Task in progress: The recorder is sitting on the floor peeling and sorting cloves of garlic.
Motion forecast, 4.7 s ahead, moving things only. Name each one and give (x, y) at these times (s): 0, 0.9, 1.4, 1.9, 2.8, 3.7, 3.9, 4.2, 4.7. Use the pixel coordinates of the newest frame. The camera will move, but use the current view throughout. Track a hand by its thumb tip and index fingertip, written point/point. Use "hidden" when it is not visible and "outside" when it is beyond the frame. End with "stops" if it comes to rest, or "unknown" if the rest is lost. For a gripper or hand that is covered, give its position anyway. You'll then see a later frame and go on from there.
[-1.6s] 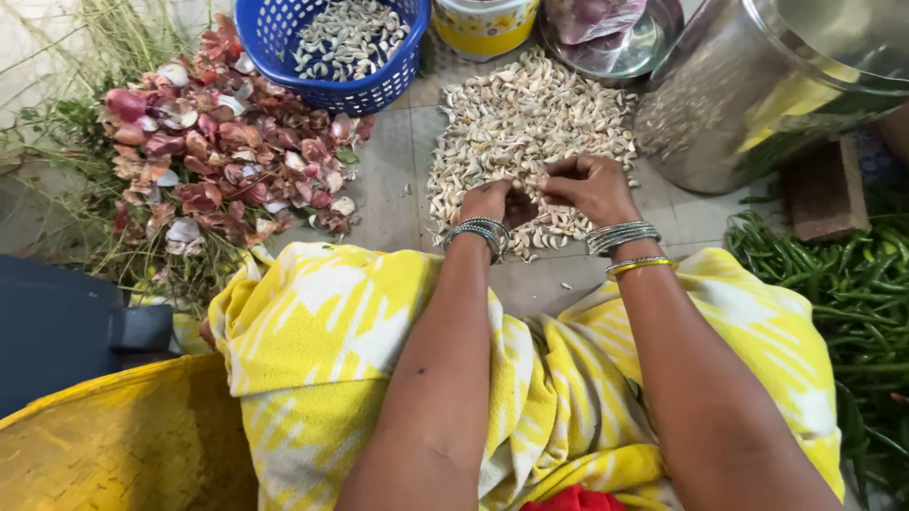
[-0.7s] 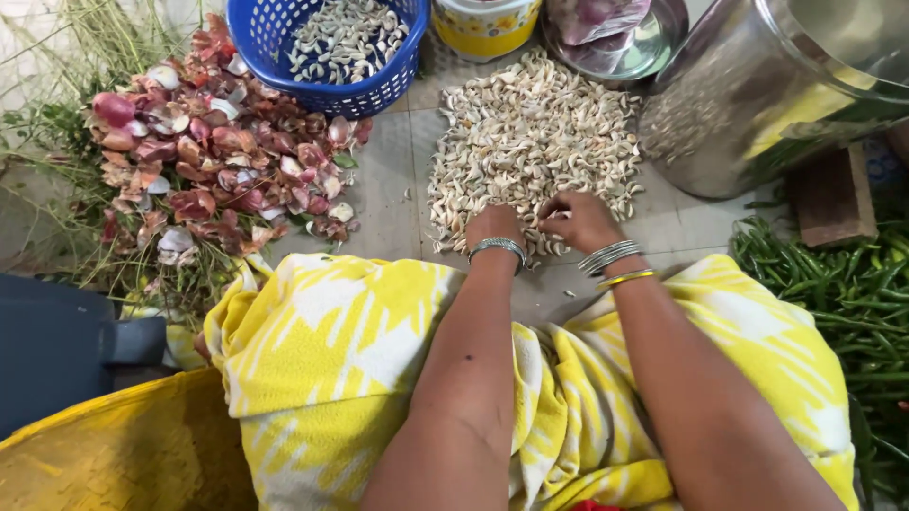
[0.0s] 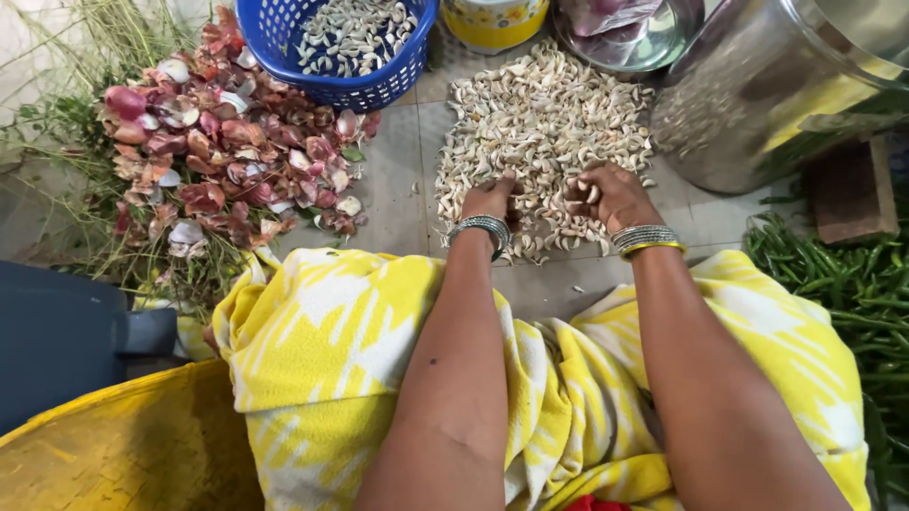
handful of garlic cloves: hidden hidden hidden hidden hidden (455, 158) (385, 70) hidden hidden
left hand: (513, 174)/(524, 189) (510, 234)/(509, 226) (499, 217)/(498, 219) (498, 181)/(502, 180) (505, 187)/(496, 202) (396, 159)/(427, 134) (302, 66)/(368, 39) (372, 68)/(384, 63) (485, 218)/(483, 216)
right hand: (575, 178)/(572, 182) (559, 192)/(559, 200) (540, 219)/(545, 211) (542, 228)/(554, 223) (535, 213)/(541, 209) (511, 106)/(457, 113) outside/(446, 4) (483, 89)/(475, 106) (567, 190)/(555, 182)

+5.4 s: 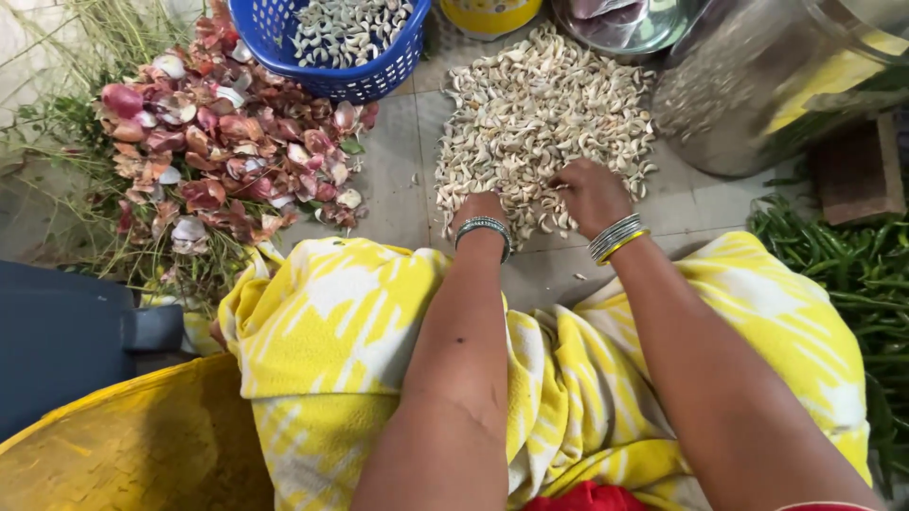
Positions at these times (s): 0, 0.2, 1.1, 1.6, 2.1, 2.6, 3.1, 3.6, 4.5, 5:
left hand: (495, 193)/(489, 206) (503, 190)/(494, 208) (514, 192)/(515, 187) (512, 224)/(500, 211) (504, 212)/(503, 207) (509, 182)/(516, 185) (528, 215)/(515, 210) (556, 204)/(550, 207) (521, 171)/(532, 176) (525, 211)/(520, 208)
right hand: (562, 193)/(555, 185) (535, 216)/(532, 212) (532, 224)/(533, 224) (522, 234)/(529, 225) (531, 214)/(525, 200) (538, 181)/(542, 179) (552, 216)/(553, 205) (550, 196)/(547, 188) (567, 169)/(561, 163) (564, 215)/(561, 212)

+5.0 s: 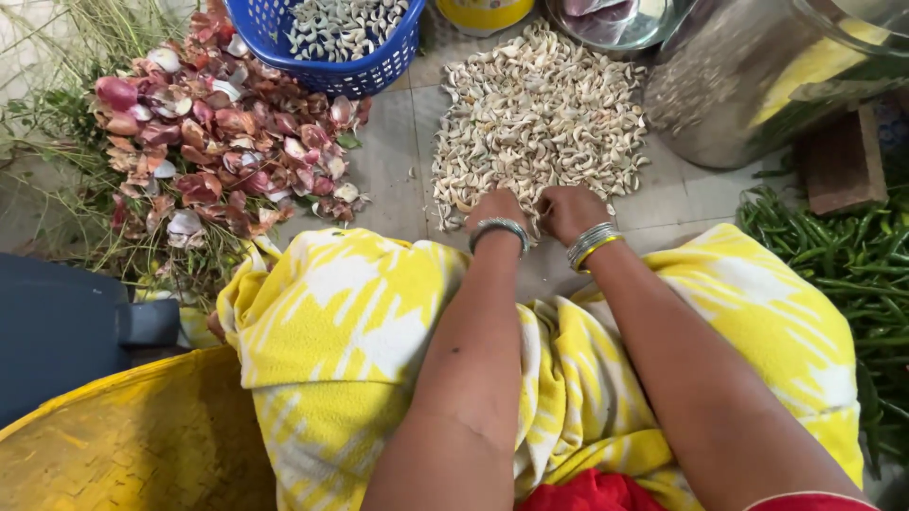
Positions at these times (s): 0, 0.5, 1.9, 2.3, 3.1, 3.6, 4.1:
left hand: (510, 209)/(505, 206) (530, 227)/(521, 218) (478, 171)/(496, 176) (477, 170)/(488, 171) (490, 177)/(493, 181) (481, 172)/(499, 171) (498, 176)/(509, 177)
right hand: (549, 213)/(546, 210) (552, 225)/(551, 214) (587, 222)/(590, 214) (603, 198)/(607, 188) (569, 219)/(580, 209) (579, 218)/(589, 206) (556, 192)/(558, 187)

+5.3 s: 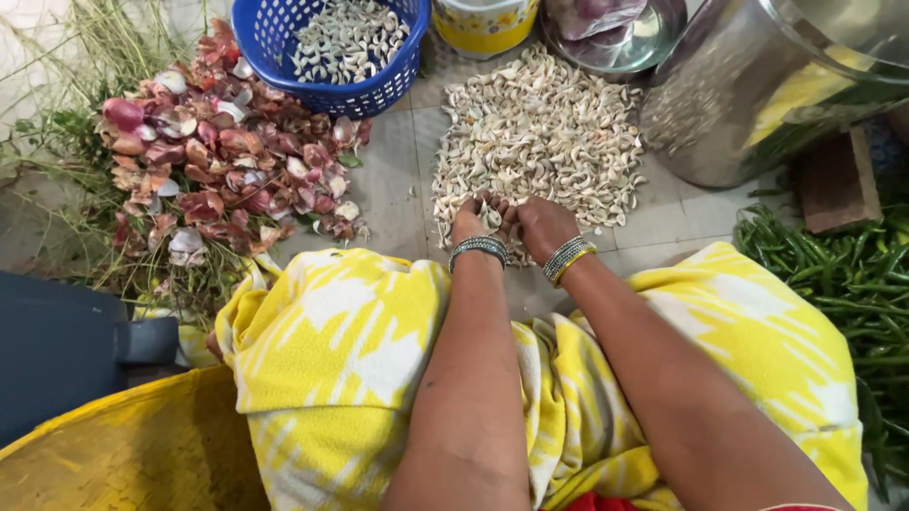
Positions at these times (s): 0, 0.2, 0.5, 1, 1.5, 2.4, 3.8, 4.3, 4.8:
handful of garlic cloves: (490, 217) (491, 218) (492, 214) (497, 206) (490, 199) (496, 208) (449, 180) (462, 174) (464, 177)
left hand: (470, 198)/(486, 195) (470, 196)/(483, 197) (474, 192)/(487, 188) (469, 182)/(493, 177) (458, 179)/(484, 172) (472, 190)/(486, 186) (420, 166)/(436, 160) (442, 154)/(459, 151) (445, 156)/(462, 150)
right hand: (523, 229)/(523, 230) (548, 221)/(551, 212) (547, 222)/(543, 223) (544, 240)/(547, 228) (537, 224)/(535, 223) (528, 196)/(529, 192) (534, 216)/(523, 214) (556, 233)/(542, 234) (512, 168)/(507, 159)

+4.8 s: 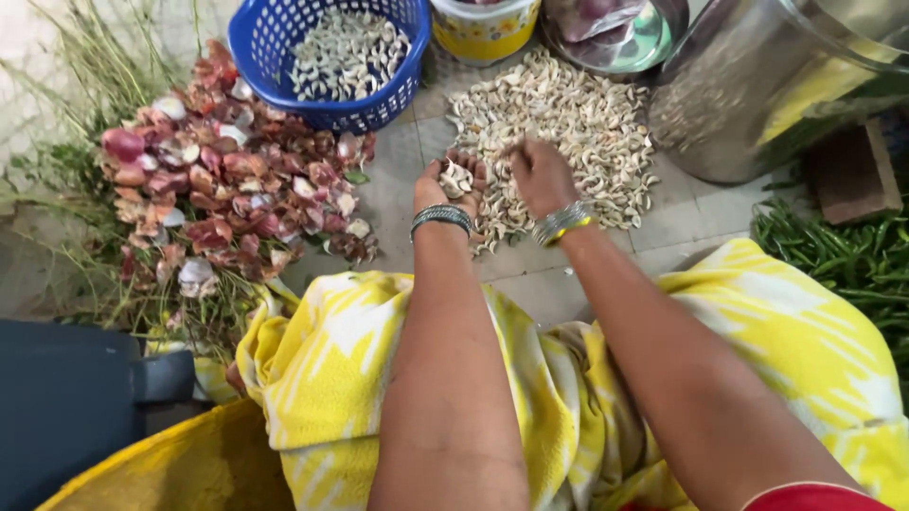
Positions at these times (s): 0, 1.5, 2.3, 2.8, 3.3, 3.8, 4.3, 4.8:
handful of garlic cloves: (454, 180) (465, 182) (463, 168) (425, 166) hidden hidden hidden hidden
left hand: (435, 160)/(451, 153) (446, 158)/(462, 155) (435, 151)/(451, 137) (403, 155)/(410, 145) (373, 132)/(397, 133) (394, 157)/(406, 154) (403, 163)/(409, 162) (458, 165)/(473, 167)
right hand: (502, 169)/(497, 161) (500, 151)/(500, 147) (493, 148)/(488, 138) (473, 120)/(437, 127) (454, 158)/(453, 159) (529, 231)/(522, 224) (466, 229)/(465, 229) (511, 167)/(505, 157)

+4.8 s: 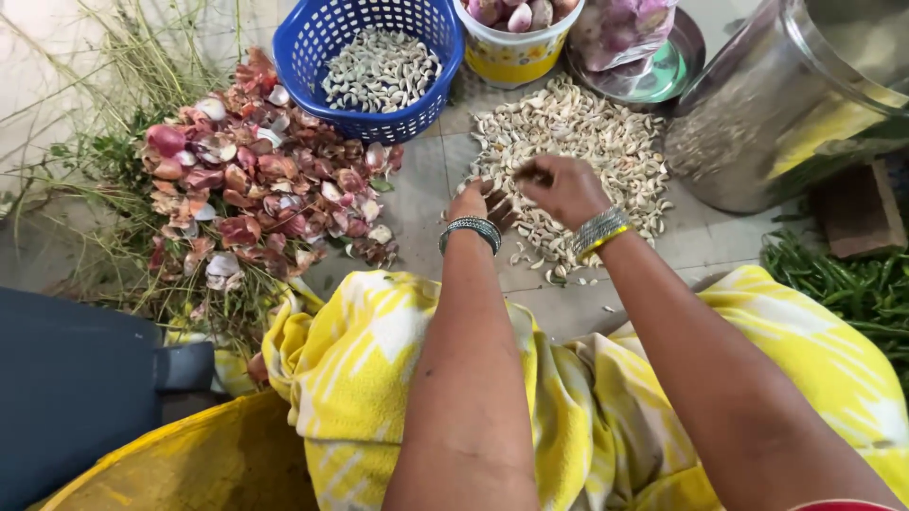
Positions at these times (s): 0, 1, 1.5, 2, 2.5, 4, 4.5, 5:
left hand: (478, 177)/(492, 180) (422, 205)/(443, 206) (491, 180)/(501, 181) (562, 197)/(555, 196) (566, 192)/(564, 204) (528, 178)/(532, 192) (554, 197)/(553, 205) (506, 188)/(521, 196)
right hand: (530, 181)/(525, 171) (473, 200)/(466, 198) (575, 190)/(568, 180) (572, 205)/(568, 190) (590, 185)/(573, 183) (564, 245)/(569, 238) (562, 205)/(560, 192) (567, 230)/(570, 224)

